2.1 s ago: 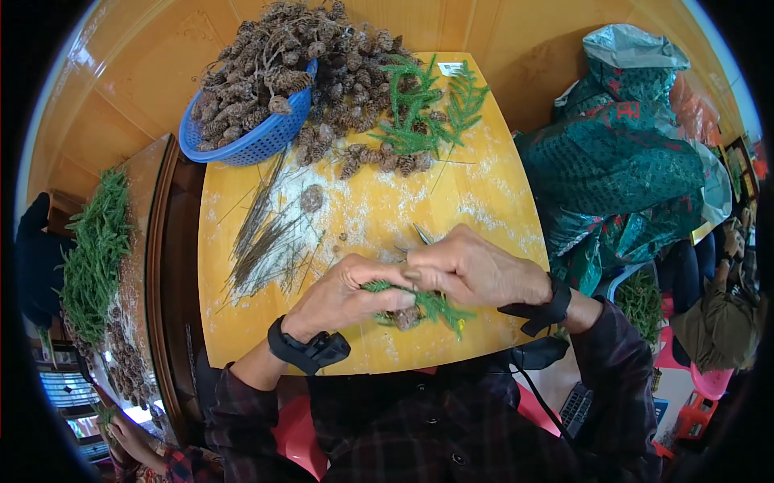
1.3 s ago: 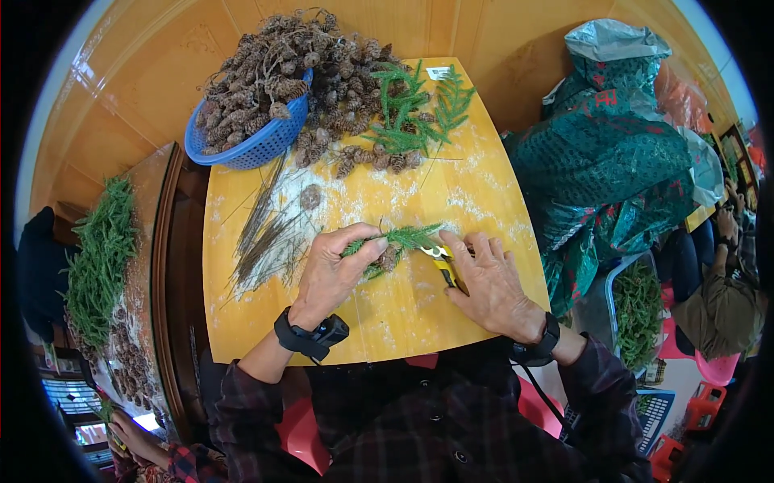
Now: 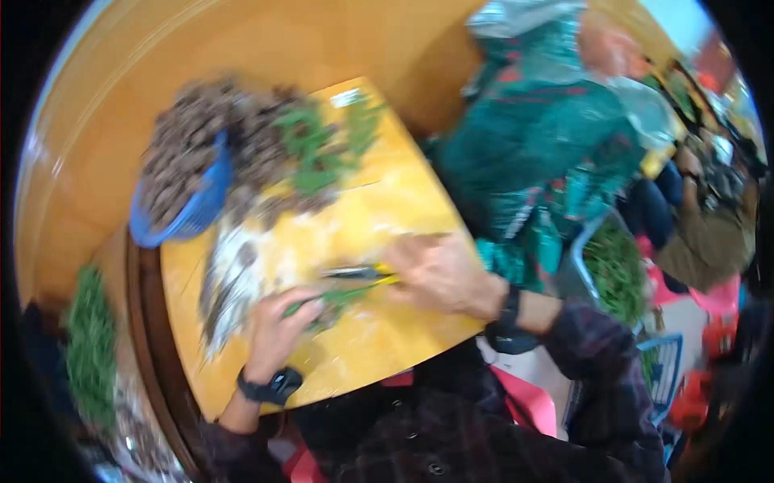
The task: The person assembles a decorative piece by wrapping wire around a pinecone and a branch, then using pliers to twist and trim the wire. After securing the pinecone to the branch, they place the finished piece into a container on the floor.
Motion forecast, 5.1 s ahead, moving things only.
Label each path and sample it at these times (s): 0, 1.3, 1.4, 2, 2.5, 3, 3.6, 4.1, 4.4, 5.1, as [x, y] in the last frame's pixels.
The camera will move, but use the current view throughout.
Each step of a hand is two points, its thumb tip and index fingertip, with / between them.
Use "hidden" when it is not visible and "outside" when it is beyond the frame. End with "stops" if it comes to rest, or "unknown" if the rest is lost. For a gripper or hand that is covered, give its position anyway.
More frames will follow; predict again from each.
yellow and black pliers: [377, 273] [366, 277] [366, 277] [370, 283] [376, 283] [375, 292] [377, 261] [381, 280] [364, 273] [364, 273]
green sprig with wired pinecone: [329, 304] [328, 311] [329, 311] [326, 298] [324, 299] [324, 302] [322, 294] [328, 296] [339, 305] [560, 215]
left hand: [314, 305]/[318, 299] [324, 304]/[331, 299] [324, 304]/[332, 299] [319, 301]/[321, 289] [321, 301]/[321, 289] [324, 305]/[323, 297] [315, 294]/[319, 286] [311, 293]/[317, 290] [312, 308]/[313, 298] [315, 291]/[320, 282]
right hand: [392, 289]/[395, 263] [386, 282]/[392, 267] [386, 282]/[392, 267] [388, 293]/[391, 272] [393, 301]/[388, 287] [390, 312]/[398, 295] [383, 284]/[394, 272] [377, 276]/[384, 257] [360, 327]/[337, 294] [564, 227]/[556, 228]

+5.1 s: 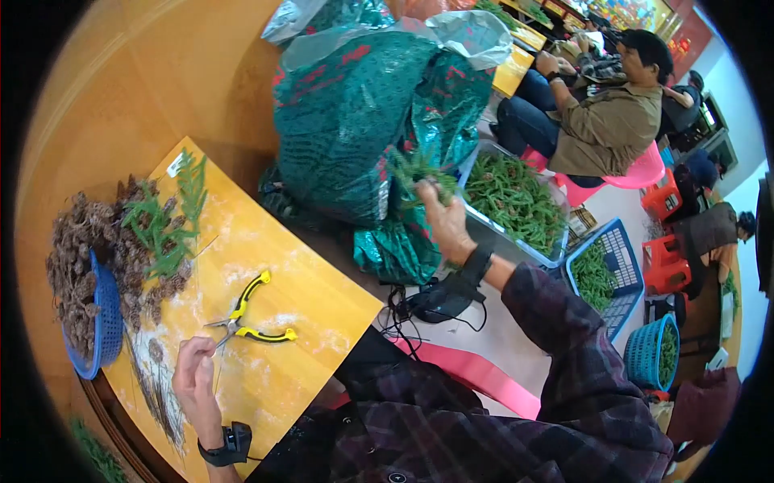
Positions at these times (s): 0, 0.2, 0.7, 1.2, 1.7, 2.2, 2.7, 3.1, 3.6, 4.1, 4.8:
green sprig with wired pinecone: [420, 176] [518, 187] hidden hidden hidden hidden hidden hidden hidden hidden hidden
brown pinecone: hidden hidden hidden hidden hidden hidden hidden [154, 348] [194, 346] [211, 358] [216, 364]
thin brown wire: hidden hidden hidden hidden hidden hidden hidden hidden [178, 325] [205, 355] [202, 355]
left hand: [205, 356]/[209, 345] [207, 355]/[211, 350] [199, 359]/[202, 352] [142, 314]/[146, 307] [146, 313]/[142, 304] [155, 322]/[155, 320] [149, 318]/[148, 307] [135, 312]/[140, 311] [170, 332]/[184, 322] [193, 357]/[196, 351] [203, 371]/[204, 368]
right hand: [429, 187]/[422, 190] [509, 193]/[502, 203] [318, 227]/[319, 237] [244, 267]/[252, 264] [247, 266]/[253, 262] [246, 266]/[252, 261] [245, 266]/[251, 261] [247, 267]/[254, 262] [191, 337]/[184, 325] [218, 358]/[219, 355] [208, 360]/[218, 362]

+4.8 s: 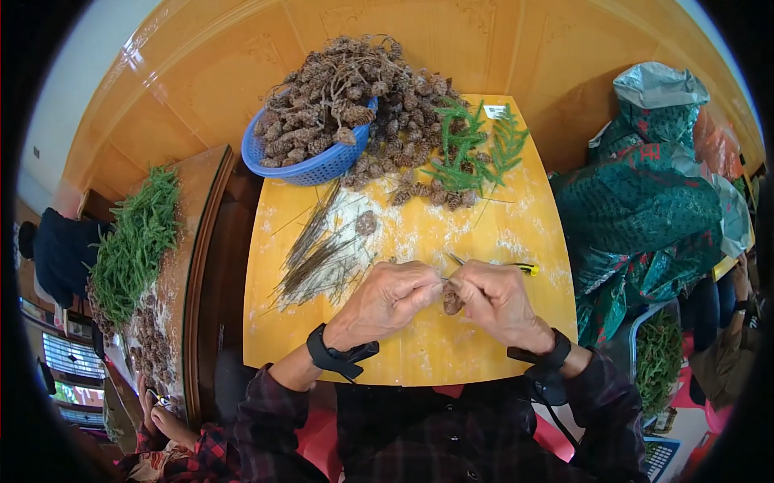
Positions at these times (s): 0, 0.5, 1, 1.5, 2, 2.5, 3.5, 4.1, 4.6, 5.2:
brown pinecone: [452, 298] [446, 312] [455, 301] [501, 257] [496, 255] [456, 276] [489, 277] [481, 277] [471, 270] [480, 278]
green fir branch: [457, 176] [457, 176] [457, 176] [475, 161] [427, 209] [422, 244] [440, 248] [439, 253] [448, 251] [450, 253]
thin brown wire: [445, 280] [445, 283] [447, 281] [504, 233] [495, 227] [457, 253] [495, 250] [484, 250] [480, 242] [467, 264]
left hand: [434, 293]/[433, 290] [437, 299]/[433, 299] [438, 291]/[434, 291] [457, 182]/[463, 173] [402, 192]/[422, 186] [389, 242]/[409, 238] [418, 261]/[430, 251] [416, 261]/[429, 263] [438, 281]/[436, 259] [435, 277]/[438, 262]
right hand: [451, 290]/[451, 297] [447, 305]/[436, 311] [454, 291]/[449, 299] [510, 236]/[495, 247] [507, 232]/[487, 240] [461, 254]/[442, 268] [495, 251]/[477, 265] [488, 249]/[468, 261] [480, 243]/[458, 251] [485, 271]/[479, 267]

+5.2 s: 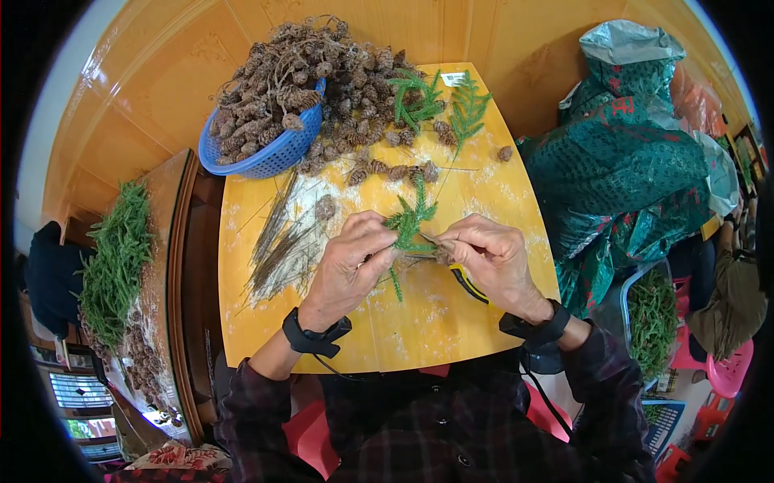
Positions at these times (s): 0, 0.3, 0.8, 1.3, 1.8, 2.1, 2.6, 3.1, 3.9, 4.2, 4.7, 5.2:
brown pinecone: [444, 254] [441, 258] [437, 270] [434, 283] [430, 284] [432, 281] [433, 285] [424, 277] [420, 286] [421, 298] [425, 292] [432, 287]
green fir branch: [409, 229] [416, 240] [420, 258] [419, 273] [415, 277] [417, 270] [415, 274] [410, 272] [412, 274] [423, 286] [412, 286] [414, 295]
thin brown wire: [428, 239] [433, 246] [430, 261] [426, 264] [422, 267] [423, 262] [423, 264] hidden hidden hidden hidden [412, 265]
left hand: [396, 256]/[398, 240] [405, 264]/[407, 247] [414, 278]/[417, 269] [412, 289]/[417, 287] [417, 277]/[418, 279] [420, 271]/[418, 260] [416, 275]/[417, 259] [416, 276]/[412, 260] [421, 285]/[421, 278] [422, 287]/[423, 286] [420, 284]/[425, 279] [416, 275]/[419, 269]
right hand: [449, 246]/[442, 242] [444, 254]/[442, 246] [441, 263]/[440, 254] [438, 281]/[435, 271] [439, 277]/[432, 265] [437, 268]/[431, 258] [436, 268]/[434, 258] [428, 263]/[426, 251] [421, 257]/[414, 249] [428, 271]/[430, 265] [426, 273]/[430, 268] [420, 267]/[427, 263]

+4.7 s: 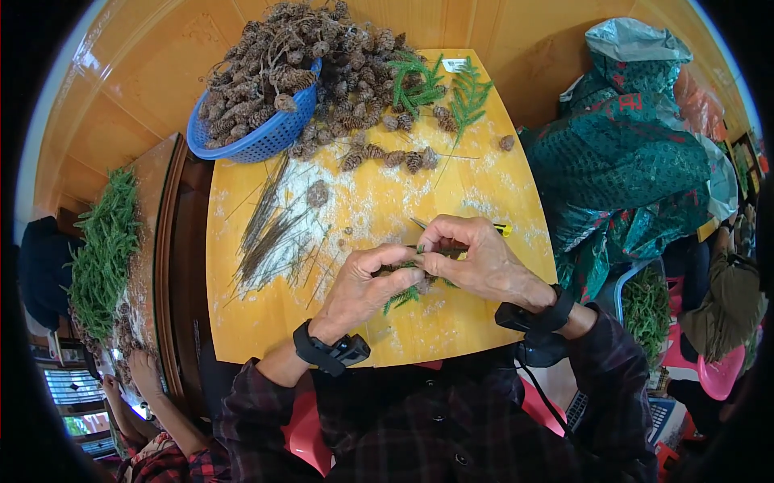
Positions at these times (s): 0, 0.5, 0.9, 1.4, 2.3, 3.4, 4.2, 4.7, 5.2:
brown pinecone: [422, 284] [430, 279] [423, 278] [423, 281] [413, 310] [416, 320] [412, 340] [424, 301] [409, 329]
green fir branch: [409, 278] [411, 287] [404, 289] [408, 286] [419, 305] [420, 317] [425, 335] [428, 300] [421, 325]
thin brown wire: hidden [409, 255] [404, 255] [408, 263] [411, 283] hidden hidden hidden [417, 298]
left hand: [417, 276]/[422, 270] [413, 266]/[416, 259] [402, 260]/[404, 256] [409, 274]/[417, 269] [412, 291]/[419, 292] [414, 301]/[424, 295] [414, 316]/[429, 306] [418, 291]/[424, 283] [411, 306]/[422, 303]
right hand: [424, 264]/[428, 259] [418, 258]/[425, 254] [415, 264]/[420, 261] [418, 264]/[422, 255] [427, 285]/[419, 280] [414, 296]/[424, 288] [435, 300]/[422, 292] [427, 274]/[434, 276] [430, 297]/[440, 285]

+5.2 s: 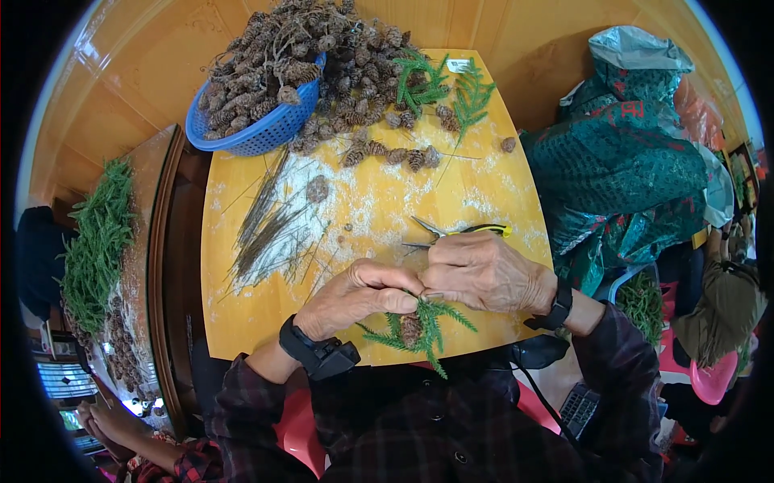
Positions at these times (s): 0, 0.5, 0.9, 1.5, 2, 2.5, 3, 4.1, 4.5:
yellow and black pliers: [453, 237] [453, 237] [457, 251] [466, 241] [454, 285] [453, 280] [449, 282] [464, 265] [461, 267]
brown pinecone: [410, 327] [412, 302] [414, 282] [403, 261] [388, 257] hidden hidden [397, 290] [398, 291]
green fir branch: [422, 324] [414, 296] [412, 272] [402, 252] [398, 242] [402, 244] [399, 247] [400, 287] [398, 289]
thin brown wire: [418, 296] [410, 275] [402, 258] [387, 242] [390, 242] [392, 243] [396, 244] [404, 254] [403, 256]
left hand: [413, 304]/[423, 302] [410, 286]/[413, 279] [403, 271]/[410, 260] [385, 255]/[392, 241] [390, 251]/[391, 237] [393, 257]/[394, 240] [394, 262]/[396, 243] [393, 267]/[400, 265] [396, 269]/[400, 267]
right hand: [432, 295]/[442, 283] [434, 254]/[445, 270] [464, 302]/[465, 241] [475, 266]/[474, 227] [459, 315]/[471, 281] [457, 308]/[465, 275] [454, 312]/[455, 282] [476, 280]/[487, 258] [476, 279]/[485, 259]

